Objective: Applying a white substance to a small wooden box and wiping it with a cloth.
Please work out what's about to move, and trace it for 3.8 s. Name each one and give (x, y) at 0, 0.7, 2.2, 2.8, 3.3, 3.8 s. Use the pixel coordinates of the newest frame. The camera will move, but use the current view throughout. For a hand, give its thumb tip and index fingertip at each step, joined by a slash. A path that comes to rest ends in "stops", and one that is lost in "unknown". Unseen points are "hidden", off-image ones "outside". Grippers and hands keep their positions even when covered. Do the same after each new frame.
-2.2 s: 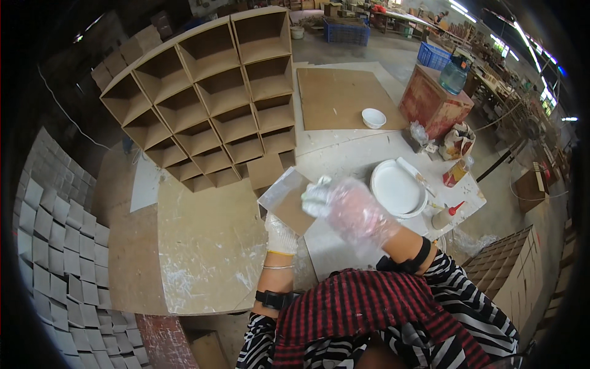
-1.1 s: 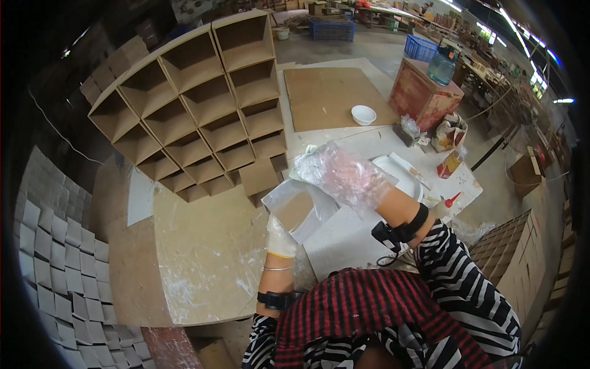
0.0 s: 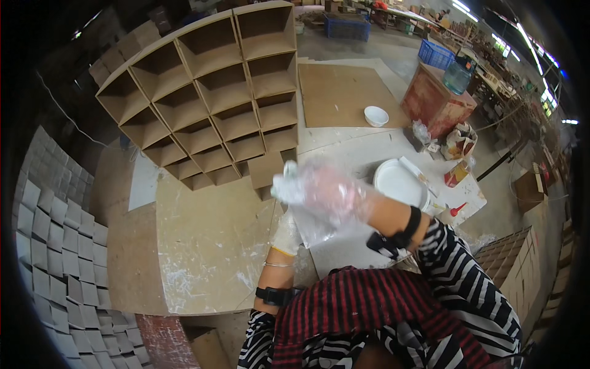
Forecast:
small wooden box: (315, 220) (302, 213) (310, 218) (317, 224) (325, 224) (310, 206)
pale green cloth: (288, 185) (318, 200) (325, 163) (310, 191) (297, 163) (305, 255)
left hand: (295, 198)/(308, 194) (286, 201)/(302, 189) (279, 204)/(299, 195) (289, 205)/(311, 202) (297, 206)/(313, 203) (284, 203)/(304, 197)
right hand: (297, 204)/(286, 196) (329, 204)/(316, 201) (327, 170)/(321, 165) (317, 196)/(305, 191) (302, 177)/(290, 170) (313, 246)/(303, 244)

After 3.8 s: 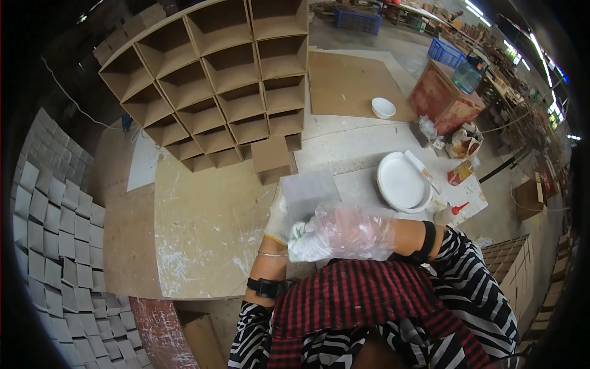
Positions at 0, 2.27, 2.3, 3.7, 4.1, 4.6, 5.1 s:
small wooden box: (310, 194) (318, 214) (318, 215) (308, 197) (302, 198) (314, 208) (313, 214)
pale green cloth: (303, 244) (329, 170) (328, 172) (309, 205) (346, 166) (328, 183) (297, 168)
left hand: (284, 189)/(304, 185) (296, 203)/(308, 199) (295, 204)/(308, 201) (278, 185)/(299, 180) (280, 190)/(293, 179) (289, 191)/(310, 185) (284, 202)/(301, 196)
right hand: (312, 234)/(302, 232) (330, 173)/(323, 158) (329, 174)/(323, 162) (321, 212)/(306, 203) (355, 163)/(344, 150) (336, 190)/(319, 185) (306, 179)/(288, 175)

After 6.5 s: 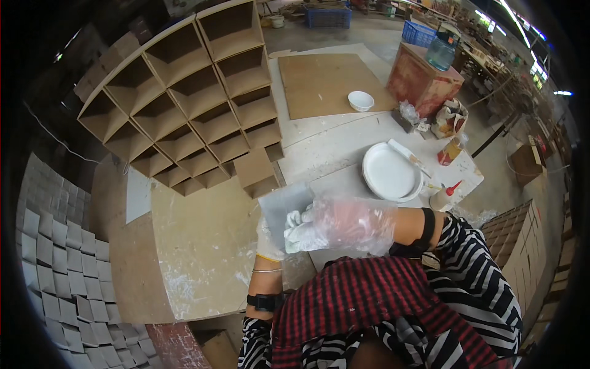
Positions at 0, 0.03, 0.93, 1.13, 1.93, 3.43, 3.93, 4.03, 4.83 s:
small wooden box: (284, 208) (281, 210) (296, 213) (288, 205) (282, 211) (182, 276) stops
small wooden box: (255, 172) (255, 172) (255, 172) (255, 172) (255, 172) (255, 172) (262, 173) (274, 173) (357, 191)
pale green cloth: (299, 232) (296, 231) (293, 147) (313, 141) (336, 177) (388, 178) (404, 179) (404, 178) (402, 183)
left hand: (265, 211)/(283, 202) (262, 213)/(280, 205) (266, 203)/(279, 193) (261, 206)/(276, 193) (254, 210)/(264, 198) (267, 197)/(268, 192) (253, 182)/(255, 179) (258, 190)/(263, 182) (307, 213)/(314, 205)
right hand: (306, 216)/(286, 211) (306, 225)/(287, 220) (296, 160)/(285, 154) (325, 145)/(311, 133) (338, 173)/(337, 164) (401, 181)/(395, 178) (398, 179)/(403, 176) (396, 185)/(400, 177) (408, 171)/(402, 169)

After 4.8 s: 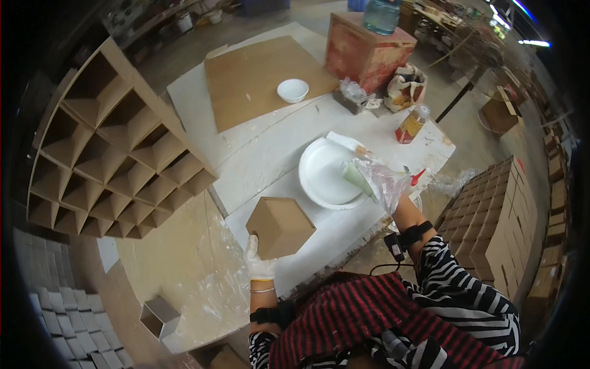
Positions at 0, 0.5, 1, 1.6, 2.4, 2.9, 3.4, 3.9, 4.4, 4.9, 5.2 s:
small wooden box: (280, 227) (272, 245) (266, 250) (267, 244) (262, 245) stops
pale green cloth: (356, 177) (278, 218) (293, 237) (284, 229) (293, 245) (290, 245) (268, 253) (281, 255) (284, 252) (271, 255) (273, 252)
left hand: (252, 236)/(258, 224) (254, 255)/(253, 243) (257, 256)/(257, 245) (268, 248)/(263, 246) (273, 254)/(267, 244) (257, 253)/(252, 242) (291, 333)/(291, 324) (303, 294)/(297, 288) (304, 292)/(299, 286) (301, 284)/(296, 278) (297, 276)/(292, 270)
right hand: (362, 162)/(354, 161) (282, 227)/(273, 223) (299, 242)/(294, 236) (310, 239)/(303, 235) (301, 252)/(287, 248) (291, 249)/(287, 241) (272, 260)/(269, 252) (279, 255)/(276, 247) (281, 256)/(279, 249) (276, 259)/(272, 251) (277, 254)/(271, 246)

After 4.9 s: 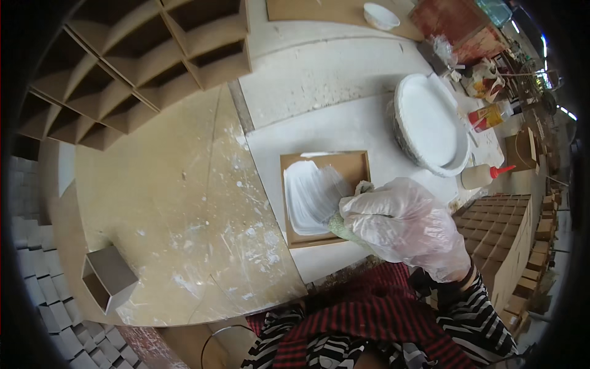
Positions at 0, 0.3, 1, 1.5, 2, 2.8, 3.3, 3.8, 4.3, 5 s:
small wooden box: (324, 198) (324, 198) (324, 198) (324, 198) (324, 198) (301, 172) (334, 190) (343, 197) (324, 183) (333, 183)
pale green cloth: (345, 221) (340, 214) (341, 223) (338, 219) (339, 197) (333, 207) (369, 177) (411, 183) (381, 240) (381, 213)
left hand: (301, 255)/(296, 246) (299, 244)/(294, 234) (301, 238)/(296, 228) (301, 239)/(297, 231) (307, 237)/(305, 227) (251, 164)/(253, 153) (296, 168)/(297, 150) (300, 168)/(299, 148) (281, 164)/(280, 145) (290, 161)/(283, 143)
right hand: (356, 230)/(345, 212) (350, 219)/(336, 201) (346, 228)/(340, 219) (348, 227)/(336, 217) (360, 192)/(350, 186) (350, 213)/(334, 201) (376, 195)/(370, 177) (411, 202)/(407, 184) (386, 251)/(366, 241) (397, 232)/(390, 213)

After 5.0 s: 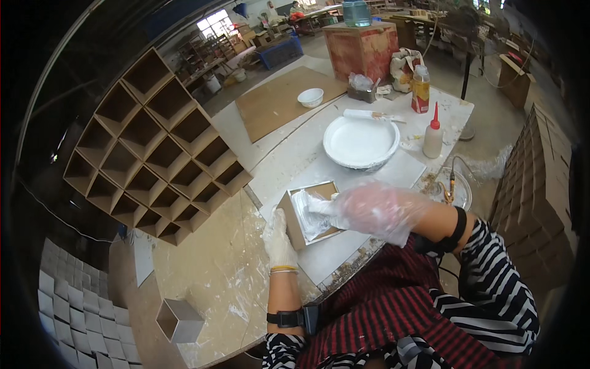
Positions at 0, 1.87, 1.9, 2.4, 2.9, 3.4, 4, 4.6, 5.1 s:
small wooden box: (311, 214) (317, 225) (317, 225) (320, 226) (318, 224) (315, 225) (309, 222) stops
pale green cloth: (326, 208) (347, 243) (347, 243) (350, 200) (353, 229) (348, 225) (344, 217) (348, 200) (346, 208)
right hand: (346, 215)/(338, 208) (371, 251)/(363, 245) (368, 258)/(358, 251) (364, 211)/(357, 199) (371, 230)/(366, 226) (362, 237)/(347, 234) (353, 228)/(341, 226) (357, 209)/(343, 202) (359, 218)/(345, 208)

